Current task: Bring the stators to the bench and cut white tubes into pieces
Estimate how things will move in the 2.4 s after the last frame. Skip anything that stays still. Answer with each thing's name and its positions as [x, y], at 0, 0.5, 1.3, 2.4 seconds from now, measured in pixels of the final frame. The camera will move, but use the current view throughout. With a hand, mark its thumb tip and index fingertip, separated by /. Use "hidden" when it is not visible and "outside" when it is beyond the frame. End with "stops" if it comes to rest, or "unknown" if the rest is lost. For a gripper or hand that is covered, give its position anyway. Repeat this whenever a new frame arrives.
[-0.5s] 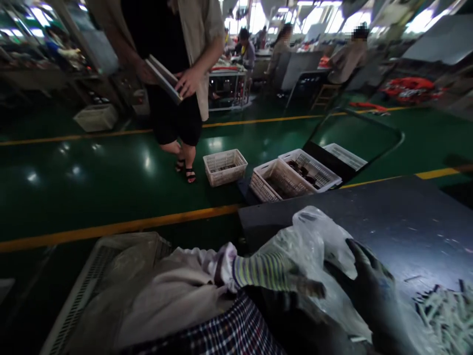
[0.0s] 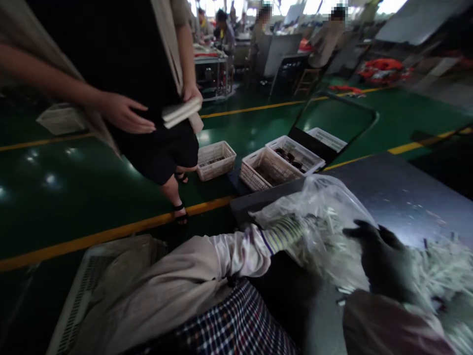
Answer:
clear plastic bag of white tubes: [319, 242] [331, 236] [354, 252] [349, 260]

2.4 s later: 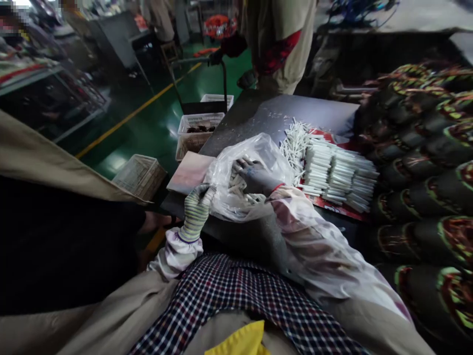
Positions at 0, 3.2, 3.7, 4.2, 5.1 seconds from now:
clear plastic bag of white tubes: [248, 179] hidden [241, 180] [244, 171] [242, 169]

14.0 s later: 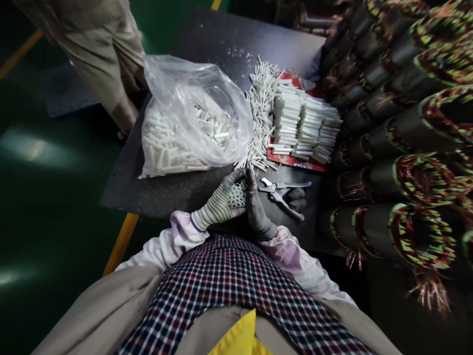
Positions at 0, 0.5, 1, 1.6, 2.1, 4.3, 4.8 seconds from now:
bundle of short white tubes: [237, 194] [234, 196] [227, 194] [222, 196] [233, 199] hidden [226, 181]
right hand: [251, 193]/[246, 170] [254, 180]/[243, 164] [242, 179]/[238, 172] [243, 180]/[243, 178] [236, 187]/[241, 194] unknown

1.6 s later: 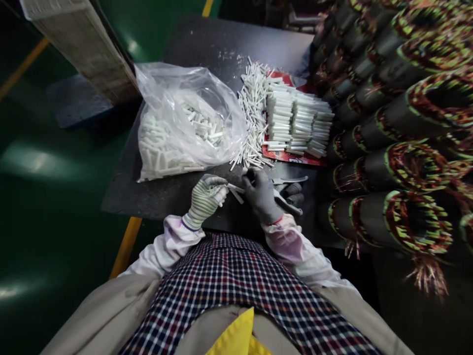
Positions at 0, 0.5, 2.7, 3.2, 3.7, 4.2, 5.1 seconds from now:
bundle of short white tubes: [220, 194] [230, 197] hidden [222, 179] [201, 147] [195, 141] [223, 175]
right hand: [240, 178]/[239, 176] [233, 185]/[239, 191] unknown

